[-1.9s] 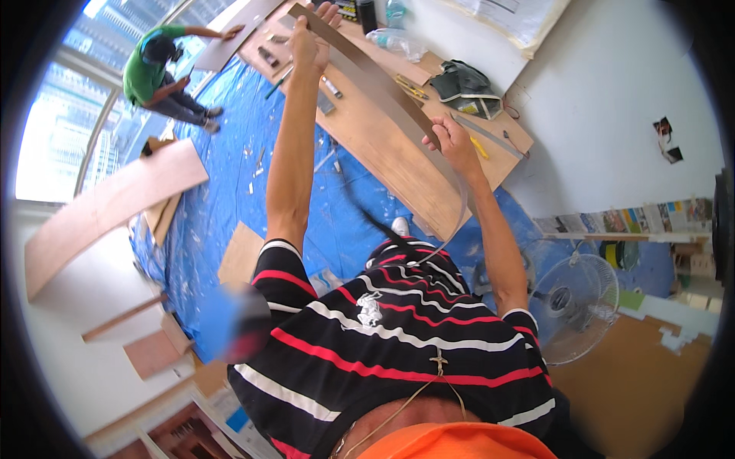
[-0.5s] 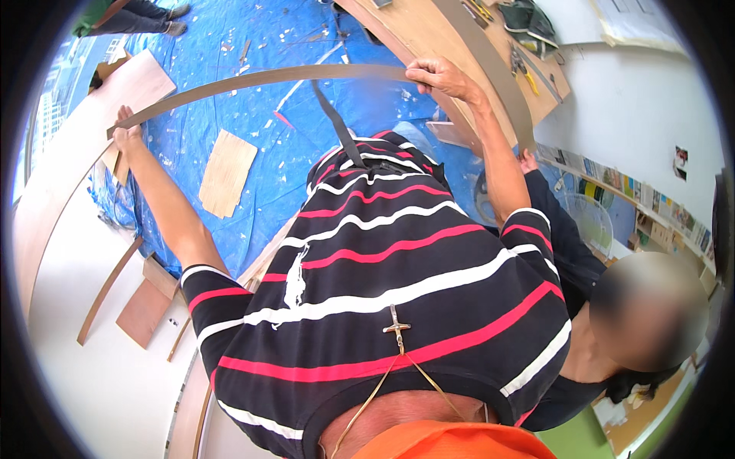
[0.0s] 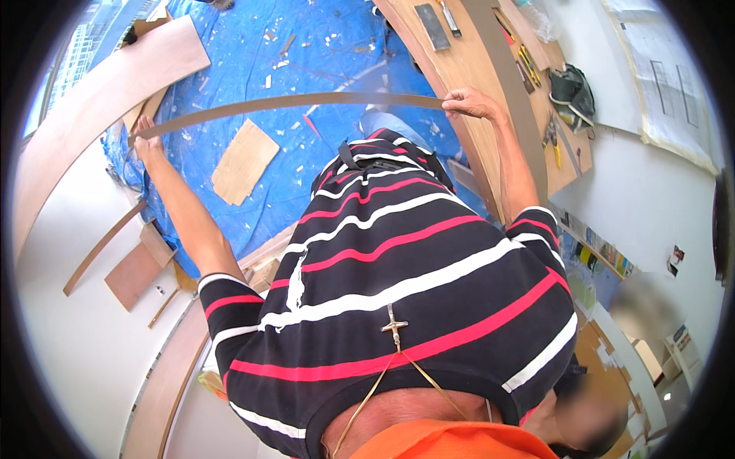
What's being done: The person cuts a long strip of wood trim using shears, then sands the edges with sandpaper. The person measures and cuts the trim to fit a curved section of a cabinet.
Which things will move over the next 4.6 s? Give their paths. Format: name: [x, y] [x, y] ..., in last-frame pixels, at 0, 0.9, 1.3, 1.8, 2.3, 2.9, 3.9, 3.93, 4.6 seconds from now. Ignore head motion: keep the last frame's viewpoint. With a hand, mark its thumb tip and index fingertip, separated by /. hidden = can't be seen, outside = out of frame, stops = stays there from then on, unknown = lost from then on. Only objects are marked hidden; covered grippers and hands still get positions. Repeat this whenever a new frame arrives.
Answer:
long narrow brown wood trim strip: [293, 100] [406, 33] [416, 23] [406, 8] outside outside outside outside outside
left hand: [135, 136]/[137, 127] outside outside outside outside outside outside outside outside
right hand: [441, 105]/[442, 108] [517, 112]/[511, 113] [510, 141]/[504, 141] [507, 145]/[501, 144] [515, 155]/[508, 155] [517, 117]/[512, 120] [494, 145]/[498, 155] [489, 142]/[493, 153] outside

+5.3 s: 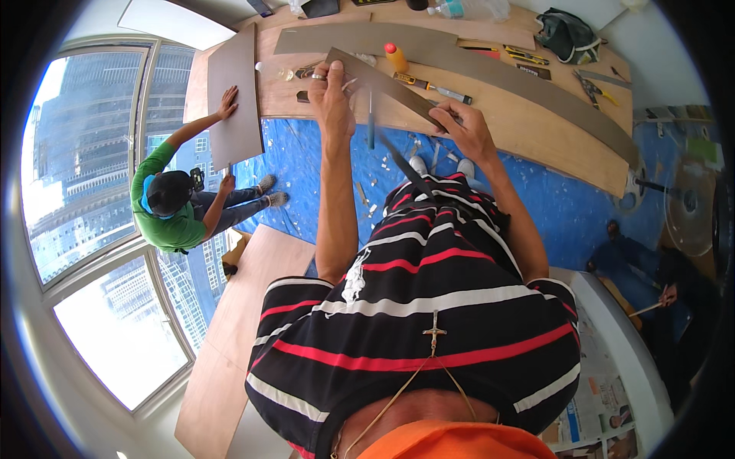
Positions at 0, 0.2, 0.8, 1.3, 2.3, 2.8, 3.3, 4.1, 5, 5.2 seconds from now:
long narrow brown wood trim strip: [425, 110] [433, 107] [452, 110] [463, 109] [460, 109] [456, 112] [455, 112] [457, 110] [417, 122] [398, 117]
left hand: [334, 64]/[339, 67] [351, 65]/[358, 65] [374, 64]/[386, 65] [387, 61]/[401, 60] [385, 64]/[400, 63] [379, 70]/[395, 71] [378, 70]/[391, 67] [381, 67]/[393, 64] [334, 59]/[351, 48] [355, 61]/[373, 56]
right hand: [435, 113]/[434, 119] [448, 117]/[447, 123] [466, 120]/[464, 129] [475, 119]/[470, 126] [471, 118]/[467, 126] [467, 120]/[464, 128] [466, 119]/[463, 127] [467, 116]/[464, 124] [478, 121]/[472, 113] [483, 124]/[479, 118]

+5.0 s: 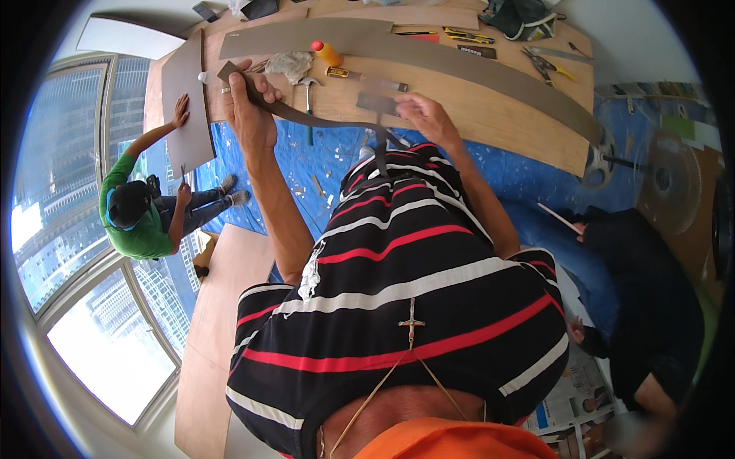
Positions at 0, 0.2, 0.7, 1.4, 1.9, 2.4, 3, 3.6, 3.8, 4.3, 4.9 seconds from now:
long narrow brown wood trim strip: [322, 123] [302, 121] [307, 115] [238, 71] [290, 71] [303, 79] [266, 118] [265, 132] [276, 152] [318, 158] [446, 117]
left hand: [234, 78]/[252, 63] [255, 76]/[274, 66] [283, 46]/[307, 39] [111, 62]/[113, 50] [118, 61]/[119, 63] [137, 52]/[141, 49] [152, 61]/[160, 48] [354, 144]/[365, 126] [368, 155]/[377, 132] [428, 154]/[426, 138] [505, 211]/[513, 196]
right hand: [401, 109]/[397, 102] [412, 112]/[409, 105] [325, 106]/[327, 80] [335, 112]/[340, 107] [420, 141]/[426, 147] [427, 144]/[415, 155] [391, 147]/[397, 162] [368, 157]/[369, 149] [374, 140]/[375, 133] [488, 141]/[478, 130] [536, 233]/[530, 226]

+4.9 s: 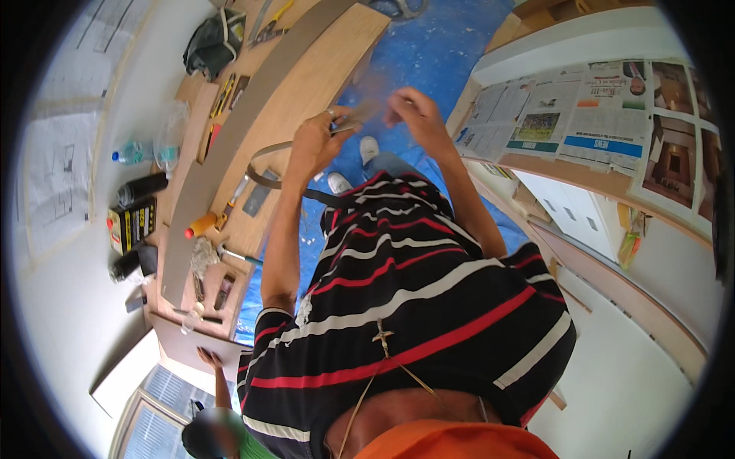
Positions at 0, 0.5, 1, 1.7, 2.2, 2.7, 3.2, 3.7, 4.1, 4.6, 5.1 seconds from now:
long narrow brown wood trim strip: [250, 166] [363, 69] outside outside outside outside hidden hidden hidden hidden hidden
left hand: [358, 128]/[349, 114] [459, 57]/[452, 47] [535, 31]/[536, 22] outside outside unknown
right hand: [392, 100]/[385, 103] [497, 52]/[486, 45] [559, 30]/[555, 27] outside outside outside outside outside unknown

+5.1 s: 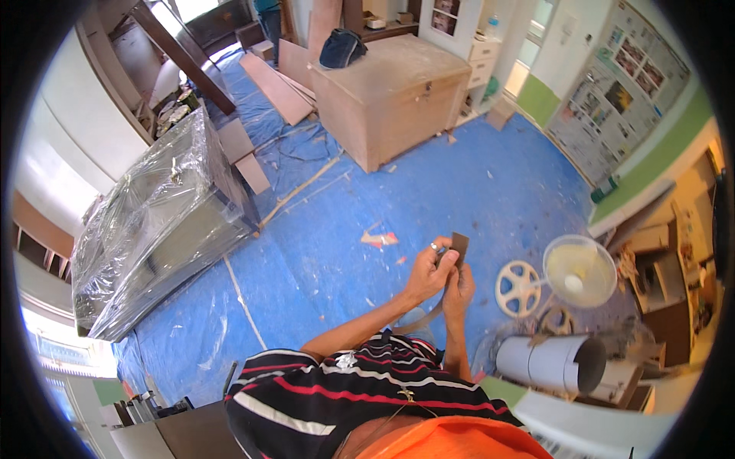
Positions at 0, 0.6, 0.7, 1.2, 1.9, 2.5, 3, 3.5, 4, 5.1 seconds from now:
long narrow brown wood trim strip: [419, 322] [533, 194] [539, 181] [573, 140] [629, 172] [660, 226] [694, 270] [703, 304] hidden hidden
left hand: [454, 254]/[456, 250] [510, 122]/[512, 135] [523, 113]/[525, 124] [585, 117]/[582, 123] [640, 170]/[638, 174] [680, 222]/[678, 222] [710, 242]/[709, 244] unknown
right hand: [453, 266]/[448, 267] [528, 150]/[524, 150] [537, 142]/[534, 143] [588, 142]/[585, 142] [649, 186]/[645, 186] [670, 234]/[668, 236] [664, 298]/[663, 299] [677, 345]/[675, 346] unknown

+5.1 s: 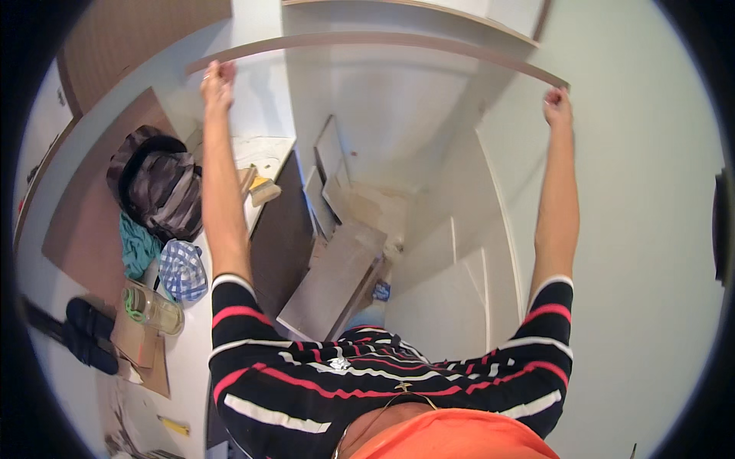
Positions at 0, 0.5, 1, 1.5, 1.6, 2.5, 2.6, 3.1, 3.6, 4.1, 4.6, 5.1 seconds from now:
long narrow brown wood trim strip: [385, 38] [412, 38] [412, 22] [414, 24] [413, 20] [417, 12] [417, 12] [410, 55] [397, 114] [385, 194] [391, 260] [325, 351]
left hand: [210, 66]/[214, 67] [288, 14]/[291, 14] [302, 4]/[304, 6] [294, 7]/[298, 7] [295, 8]/[299, 9] [294, 5]/[296, 8] [293, 4]/[296, 7] [307, 4]/[312, 7] [330, 25]/[333, 32] [331, 82]/[333, 89] [281, 129]/[295, 136] [191, 250]/[205, 250]
right hand: [561, 87]/[559, 88] [548, 65]/[543, 65] [554, 61]/[550, 61] [563, 62]/[560, 63] [564, 62]/[561, 63] [563, 62]/[561, 64] [561, 62]/[559, 64] [552, 66]/[548, 70] [510, 116]/[508, 121] [479, 185]/[480, 183] [444, 227]/[444, 219] [294, 291]/[274, 300]

